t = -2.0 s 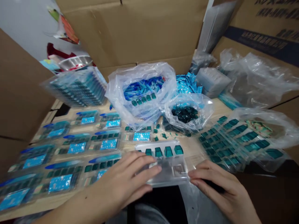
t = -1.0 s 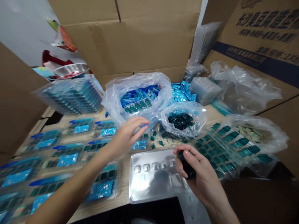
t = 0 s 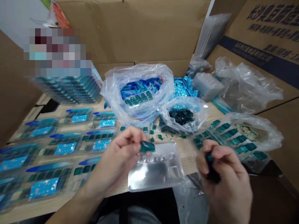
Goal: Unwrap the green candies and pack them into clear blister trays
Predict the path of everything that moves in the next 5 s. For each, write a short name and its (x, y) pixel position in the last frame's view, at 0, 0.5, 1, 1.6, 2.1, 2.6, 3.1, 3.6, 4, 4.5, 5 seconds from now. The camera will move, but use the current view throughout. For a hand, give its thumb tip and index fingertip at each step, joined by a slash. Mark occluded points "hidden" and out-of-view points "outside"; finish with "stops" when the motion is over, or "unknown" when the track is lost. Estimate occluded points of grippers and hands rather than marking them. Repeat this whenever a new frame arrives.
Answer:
handful of green candies: (212, 168) (189, 172) (192, 174) (194, 171) (189, 176) (191, 173) (195, 172) (198, 171) (192, 161) (189, 157) (189, 161)
green square candy: (147, 147) (171, 166) (177, 173) (178, 165) (180, 162) (183, 161) (188, 158) (192, 158) (176, 157) (172, 156) hidden
left hand: (152, 149)/(145, 149) (166, 168)/(176, 161) (166, 169)/(179, 166) (167, 160)/(175, 166) (169, 155)/(177, 156) (178, 159)/(185, 158) (182, 149)/(180, 156) (166, 133)/(174, 137) (163, 131)/(162, 134) (160, 132)/(162, 132) (182, 157)/(191, 150)
right hand: (201, 157)/(203, 160) (173, 169)/(166, 153) (180, 174)/(170, 163) (177, 165)/(175, 163) (187, 158)/(177, 158) (187, 157)/(180, 156) (193, 153)/(186, 154) (199, 156)/(194, 154) (174, 159)/(174, 154) (176, 153)/(174, 146) (195, 142)/(180, 132)

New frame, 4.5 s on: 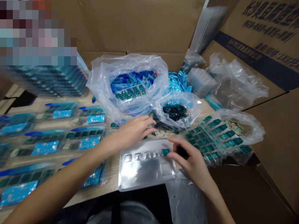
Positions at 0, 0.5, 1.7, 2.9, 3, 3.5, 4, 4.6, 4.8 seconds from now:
handful of green candies: (182, 152) (182, 157) (198, 167) (186, 167) (183, 169) (181, 171) (179, 171) (177, 172) (177, 172)
green square candy: hidden (176, 151) (176, 156) (170, 159) (171, 160) (173, 152) (156, 153) stops
left hand: (153, 128)/(155, 127) (175, 153)/(184, 146) (166, 159)/(178, 149) (158, 164)/(174, 154) (161, 166)/(181, 155) (147, 166)/(160, 151) (129, 155)/(141, 153) (144, 155)/(153, 151) (155, 158)/(158, 145)
right hand: (169, 149)/(167, 142) (188, 138)/(174, 128) (175, 162)/(178, 153) (168, 160)/(165, 151) (170, 158)/(161, 151) (175, 146)/(162, 154) (161, 155)/(153, 148) (168, 152)/(161, 130) (171, 152)/(168, 142)

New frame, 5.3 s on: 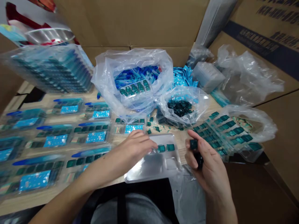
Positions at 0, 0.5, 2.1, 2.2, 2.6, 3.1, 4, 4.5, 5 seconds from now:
green square candy: (193, 144) (193, 147) (146, 145) (150, 142) stops
left hand: (151, 144)/(158, 146) (159, 153)/(166, 147) (130, 160)/(140, 156) (130, 158)/(140, 155) (131, 154)/(140, 154) (141, 147)/(149, 147) (145, 144)/(149, 148) (148, 143)/(150, 148) (142, 145)/(147, 150)
right hand: (197, 138)/(188, 132) (196, 147)/(189, 141) (159, 155)/(145, 148) (169, 152)/(152, 143) (157, 151)/(150, 148) (163, 152)/(153, 151) (166, 150)/(155, 152) (166, 162)/(154, 153) (158, 154)/(149, 144)

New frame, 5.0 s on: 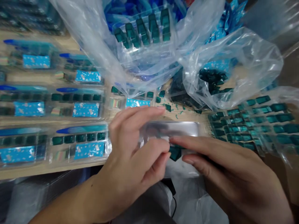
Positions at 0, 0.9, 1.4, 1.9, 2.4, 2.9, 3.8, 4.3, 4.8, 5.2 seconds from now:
handful of green candies: hidden (204, 153) (210, 160) (222, 172) hidden (232, 204) (245, 163) (251, 207) hidden hidden
green square candy: (175, 152) (173, 150) (166, 143) hidden hidden hidden (168, 143) stops
green square candy: hidden hidden hidden (200, 157) (180, 147) (189, 160) (153, 142) stops
green square candy: hidden hidden hidden hidden hidden hidden (237, 143) (219, 155) (194, 173) (190, 168)
left hand: (158, 143)/(165, 151) (158, 145)/(163, 152) (154, 138)/(161, 132) (199, 165)/(214, 151) unknown
right hand: (181, 158)/(169, 142) (174, 151)/(174, 149) (176, 145)/(164, 146) unknown

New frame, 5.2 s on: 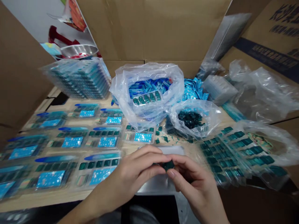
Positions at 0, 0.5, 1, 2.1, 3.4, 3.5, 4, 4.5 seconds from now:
clear blister tray: (160, 170) (160, 170) (160, 170) (160, 170) (160, 170) (163, 171) (167, 173) (146, 102)
handful of green candies: hidden hidden hidden hidden (211, 185) (215, 189) (219, 195) hidden
green square candy: (180, 161) (180, 161) (180, 161) (180, 161) (180, 161) (180, 161) (189, 165) (157, 97)
green square candy: (171, 162) (171, 162) (171, 162) (171, 162) (171, 162) (171, 162) (177, 163) (151, 97)
green square candy: (161, 162) (161, 162) (161, 162) (161, 162) (161, 162) (161, 162) (165, 161) (146, 99)
green square candy: (151, 162) (151, 162) (151, 162) (151, 162) (151, 162) (151, 162) (153, 158) (141, 101)
green square candy: (168, 165) (161, 166) (142, 163) (140, 159) (142, 163) (142, 163) (142, 156) hidden
left hand: (160, 168)/(174, 163) (153, 164)/(166, 164) (135, 159)/(136, 158) (126, 161)/(132, 157) (155, 186)/(155, 194) (153, 188)/(154, 197) (146, 189)/(166, 182) (141, 106)/(147, 100)
right hand: (166, 170)/(161, 160) (167, 169)/(157, 161) (153, 166)/(149, 162) (141, 159)/(140, 160) (208, 173)/(206, 171) (200, 181)/(198, 175) (204, 189)/(206, 185) (207, 169)/(206, 157)

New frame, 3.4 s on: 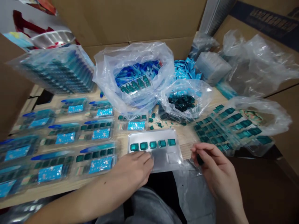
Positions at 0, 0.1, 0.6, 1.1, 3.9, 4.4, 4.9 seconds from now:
clear blister tray: (155, 152) (155, 153) (156, 153) (135, 88) (131, 86) stops
handful of green candies: (200, 159) (203, 162) (205, 166) hidden hidden hidden hidden
green square candy: (171, 142) (171, 142) (178, 143) (146, 82) (145, 79) stops
green square candy: (162, 144) (162, 144) (166, 143) (140, 83) (138, 82) stops
green square candy: (153, 145) (153, 145) (154, 142) (135, 86) (131, 84) stops
green square candy: (144, 146) (144, 146) (143, 142) (130, 88) (123, 86) stops
green square candy: (135, 147) (135, 147) (132, 141) hidden (117, 89) stops
green square candy: hidden hidden hidden (196, 147) hidden hidden (162, 165)
left hand: (149, 166)/(150, 173) (145, 168)/(148, 176) (133, 169)/(154, 161) (130, 93)/(135, 86) unknown
right hand: (197, 149)/(195, 147) (190, 157)/(188, 152) (192, 163)/(193, 159) (196, 145)/(194, 134) unknown

